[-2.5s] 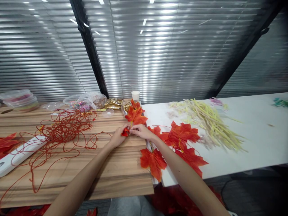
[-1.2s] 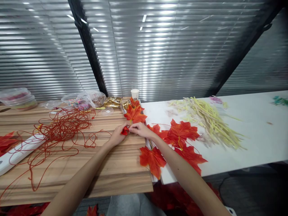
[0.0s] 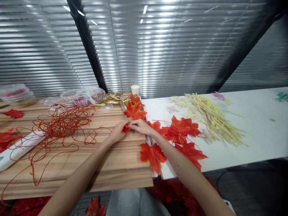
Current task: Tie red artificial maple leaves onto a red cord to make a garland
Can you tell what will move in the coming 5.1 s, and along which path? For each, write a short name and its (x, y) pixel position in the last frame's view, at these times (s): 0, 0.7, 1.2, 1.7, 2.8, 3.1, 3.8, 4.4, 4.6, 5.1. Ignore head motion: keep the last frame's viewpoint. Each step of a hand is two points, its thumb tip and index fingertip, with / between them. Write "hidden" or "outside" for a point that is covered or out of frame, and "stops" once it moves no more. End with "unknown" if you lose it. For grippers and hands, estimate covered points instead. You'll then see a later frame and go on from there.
red maple leaf sprig: (132, 116) (132, 115) (127, 115) (135, 116) (121, 114) (109, 119) (129, 123) (124, 122) (128, 120) (129, 127)
red cord: (64, 121) (67, 121) (64, 120) (62, 121) (60, 121) (61, 122) (60, 122) (59, 122) (60, 122) (58, 122)
left hand: (129, 128)/(134, 125) (128, 126)/(131, 124) (121, 114)/(124, 116) (131, 122)/(132, 122) (119, 115)/(119, 113) (106, 107)/(112, 113) (128, 125)/(130, 128) (125, 121)/(124, 124) (128, 122)/(127, 125) (130, 126)/(128, 129)
right hand: (129, 126)/(129, 130) (129, 126)/(129, 130) (128, 126)/(128, 129) (132, 120)/(134, 125) (130, 121)/(131, 125) (130, 122)/(128, 124) (130, 123)/(130, 127) (128, 124)/(129, 129) (128, 125)/(128, 129) (130, 129)/(129, 132)

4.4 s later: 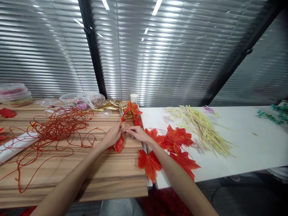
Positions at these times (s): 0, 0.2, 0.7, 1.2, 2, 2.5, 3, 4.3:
red maple leaf sprig: (122, 128) (127, 127) (127, 134) (127, 133) (128, 128) (126, 125) (127, 124) (129, 123)
red cord: (60, 124) (61, 124) (59, 124) (61, 123) (60, 118) (63, 115) (61, 115) (66, 116)
left hand: (124, 128)/(123, 131) (126, 129)/(125, 132) (128, 133)/(126, 135) (128, 132)/(126, 134) (126, 129)/(127, 133) (127, 129)/(127, 131) (129, 128)/(128, 130) (131, 129)/(129, 131)
right hand: (127, 131)/(127, 135) (126, 132)/(126, 136) (128, 136)/(127, 138) (127, 134)/(129, 139) (127, 130)/(128, 136) (127, 130)/(127, 135) (129, 129)/(129, 135) (132, 127)/(134, 134)

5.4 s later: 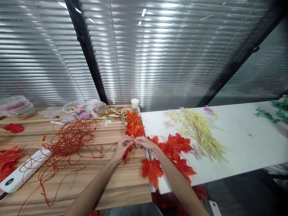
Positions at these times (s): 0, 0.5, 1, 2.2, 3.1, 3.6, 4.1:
red maple leaf sprig: (132, 136) (132, 135) (133, 135) (132, 135) (146, 123) (165, 131) hidden
red cord: (70, 139) (72, 138) (73, 137) (70, 138) (67, 141) (65, 142) (62, 142)
red maple leaf garland: (171, 154) (171, 154) (171, 154) (171, 154) (169, 151) (165, 148) (169, 146)
left hand: (134, 142)/(133, 141) (134, 142)/(133, 141) (134, 142)/(133, 141) (132, 141)/(130, 138) (129, 141)/(131, 142) (129, 141)/(131, 143) (138, 149)/(138, 150)
right hand: (135, 141)/(138, 146) (135, 140)/(137, 145) (135, 140)/(138, 145) (133, 139)/(131, 139) (149, 126)/(150, 126) (165, 126)/(165, 125) (139, 158)/(138, 151)

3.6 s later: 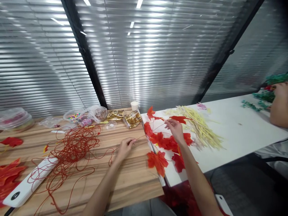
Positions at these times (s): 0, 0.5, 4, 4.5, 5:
red cord: (74, 146) (72, 146) (71, 170) (83, 171) (77, 168)
orange-red maple leaf sprig: hidden hidden (88, 158) (68, 155) hidden
red maple leaf sprig: hidden hidden (117, 134) (100, 139) (107, 155)
left hand: (135, 140)/(137, 142) (144, 146)/(144, 147) (116, 139)/(114, 136) (106, 132)/(100, 135) unknown
right hand: (166, 122)/(167, 122) (147, 154)/(145, 148) (147, 156)/(144, 155) (152, 155)/(147, 151) (150, 154)/(146, 151)

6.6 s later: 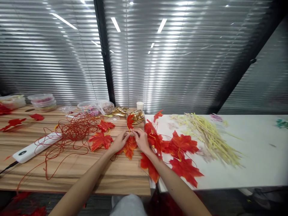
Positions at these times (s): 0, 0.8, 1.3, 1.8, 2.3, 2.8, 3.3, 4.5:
orange-red maple leaf sprig: (129, 140) (129, 143) (129, 143) (129, 144) (129, 144) (129, 145) (129, 145) (127, 146)
left hand: (130, 135)/(132, 132) (130, 136)/(132, 133) (130, 137)/(133, 135) (130, 137)/(133, 136) (131, 138)/(134, 136) (131, 138)/(134, 137) (131, 138)/(134, 137) (131, 135)/(130, 137)

